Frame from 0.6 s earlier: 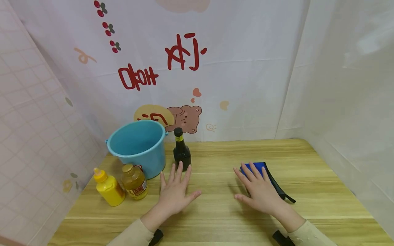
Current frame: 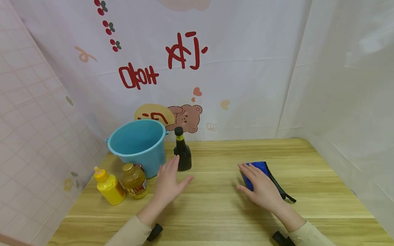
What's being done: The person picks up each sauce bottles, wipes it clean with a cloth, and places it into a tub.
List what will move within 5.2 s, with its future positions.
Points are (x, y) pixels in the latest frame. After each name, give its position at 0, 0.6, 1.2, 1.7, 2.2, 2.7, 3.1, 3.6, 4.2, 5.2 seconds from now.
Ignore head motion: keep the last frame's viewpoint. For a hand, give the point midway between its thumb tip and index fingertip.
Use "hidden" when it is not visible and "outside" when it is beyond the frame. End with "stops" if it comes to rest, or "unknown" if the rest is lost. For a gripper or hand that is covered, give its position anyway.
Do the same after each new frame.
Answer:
dark soy sauce bottle: (182, 151) (182, 151) (182, 151) (183, 151) (185, 151) (197, 159) (208, 167) (214, 170) (217, 171) (221, 172)
left hand: (186, 166) (181, 149) (180, 137) (180, 134) (182, 134) (196, 139) (209, 148) (216, 152) (221, 154) (226, 156)
right hand: (239, 177) (243, 171) (242, 168) (242, 167) (246, 167) (251, 166) (251, 167) (250, 167) (251, 170) (251, 178)

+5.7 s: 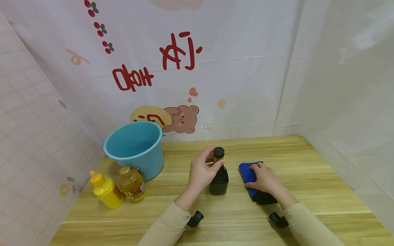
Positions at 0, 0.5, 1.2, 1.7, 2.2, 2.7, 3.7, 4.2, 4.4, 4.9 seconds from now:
folded blue and black cloth: (257, 182) (257, 181) (252, 173) (242, 165) (234, 168) (235, 175) (238, 184) (239, 189) (239, 191) (243, 190)
left hand: (223, 158) (223, 158) (221, 157) (220, 150) (221, 152) stops
right hand: (249, 178) (251, 177) (249, 164) (240, 153) (232, 156) (229, 165) (233, 172) (233, 179) (233, 181) (237, 177)

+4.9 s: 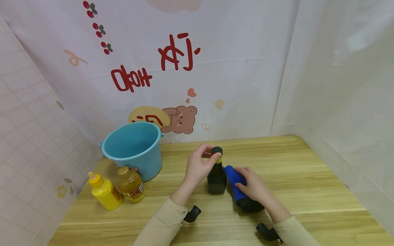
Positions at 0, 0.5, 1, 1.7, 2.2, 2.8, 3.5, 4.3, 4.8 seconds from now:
folded blue and black cloth: (242, 189) (240, 171) (233, 170) (236, 180) (236, 186) (236, 191) (235, 192) (236, 191) (244, 182)
right hand: (236, 176) (237, 159) (231, 159) (230, 169) (232, 174) (232, 179) (230, 181) (231, 180) (240, 169)

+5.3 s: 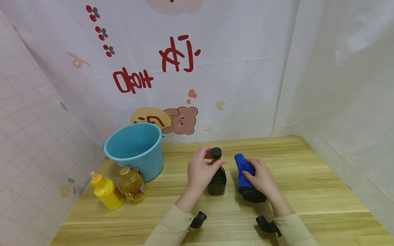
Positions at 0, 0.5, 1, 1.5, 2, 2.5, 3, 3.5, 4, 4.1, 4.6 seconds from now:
folded blue and black cloth: (248, 178) (249, 178) (248, 179) (248, 179) (247, 179) (245, 175) (239, 165) (232, 164) (229, 168) (229, 170) (230, 175)
left hand: (222, 156) (221, 154) (218, 153) (217, 152) (216, 151) (215, 147) (214, 146) (214, 148) stops
right hand: (246, 166) (246, 166) (246, 166) (245, 167) (244, 167) (242, 163) (237, 153) (231, 152) (226, 158) (225, 159) (225, 164)

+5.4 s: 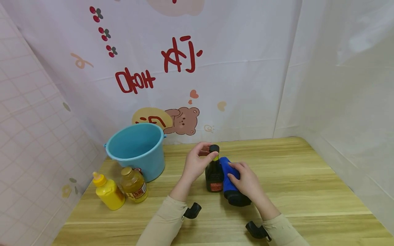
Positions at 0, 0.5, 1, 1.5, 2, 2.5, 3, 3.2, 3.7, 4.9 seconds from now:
folded blue and black cloth: (233, 182) (234, 187) (237, 187) (238, 164) (232, 165) (230, 168) (231, 173) (232, 175) (233, 178) (234, 186)
right hand: (229, 170) (230, 175) (231, 174) (234, 153) (229, 152) (226, 156) (226, 161) (226, 163) (227, 166) (229, 173)

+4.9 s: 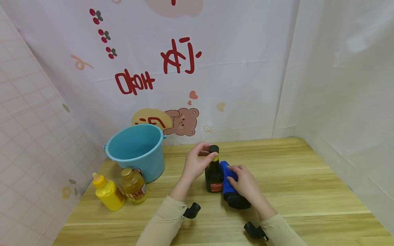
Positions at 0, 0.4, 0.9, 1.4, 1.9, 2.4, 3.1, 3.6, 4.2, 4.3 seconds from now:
folded blue and black cloth: (233, 186) (233, 189) (233, 189) (236, 185) (240, 177) (242, 176) (245, 174) stops
right hand: (229, 174) (228, 178) (226, 178) (229, 174) (235, 166) (237, 165) (241, 162) stops

